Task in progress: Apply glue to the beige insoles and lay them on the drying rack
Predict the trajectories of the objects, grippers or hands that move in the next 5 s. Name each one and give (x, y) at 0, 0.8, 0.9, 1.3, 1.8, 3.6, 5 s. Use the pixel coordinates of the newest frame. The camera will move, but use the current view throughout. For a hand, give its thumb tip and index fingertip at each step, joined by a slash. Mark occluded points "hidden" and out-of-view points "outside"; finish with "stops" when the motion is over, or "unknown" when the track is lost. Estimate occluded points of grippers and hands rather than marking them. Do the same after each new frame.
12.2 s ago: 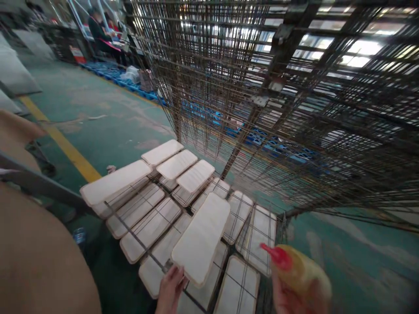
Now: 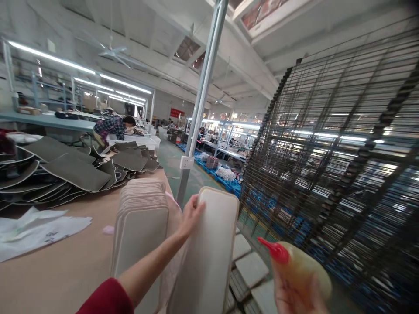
glue squeeze bottle with red nozzle: (299, 270) (316, 304) (306, 301) (273, 291) (287, 286) (318, 300) hidden
beige insole: (208, 253) (223, 246) (225, 238) (239, 244) (250, 240) (207, 290) (200, 283)
left hand: (205, 203)/(205, 199) (197, 201)/(195, 200) (196, 204)/(194, 204) (203, 226)/(204, 226) (210, 246)/(204, 221) (230, 259)/(225, 255) (219, 254)/(218, 255)
right hand: (314, 273)/(296, 263) (318, 303)/(304, 284) unknown

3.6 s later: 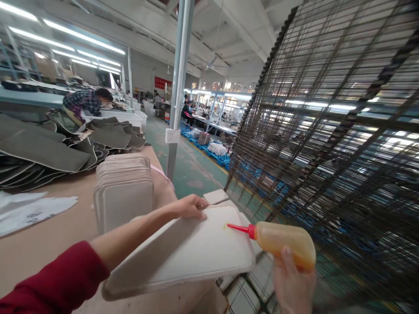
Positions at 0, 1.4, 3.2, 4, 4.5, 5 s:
glue squeeze bottle with red nozzle: (283, 243) hidden (331, 250) (334, 254) (336, 269) (313, 261)
beige insole: (187, 249) (179, 244) (184, 262) (177, 248) (174, 256) (173, 256)
left hand: (209, 221)/(206, 218) (197, 219)/(198, 219) (205, 227)/(213, 228) (199, 217)/(208, 216) (195, 215)/(203, 213) (192, 214)/(201, 210)

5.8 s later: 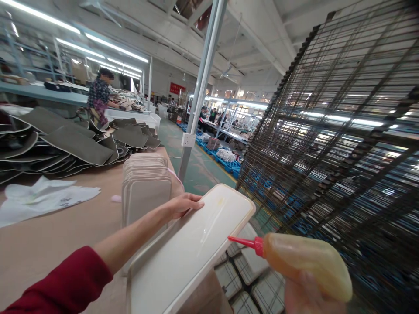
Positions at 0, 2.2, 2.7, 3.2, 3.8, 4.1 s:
glue squeeze bottle with red nozzle: (305, 263) hidden (290, 251) (292, 258) (275, 227) (260, 249)
beige insole: (190, 249) (205, 227) (204, 228) (200, 228) (206, 242) (205, 235)
left hand: (207, 207)/(211, 206) (211, 190)/(210, 189) (213, 189)/(210, 190) (210, 188)/(207, 190) (215, 206)/(222, 201) (210, 201)/(217, 195)

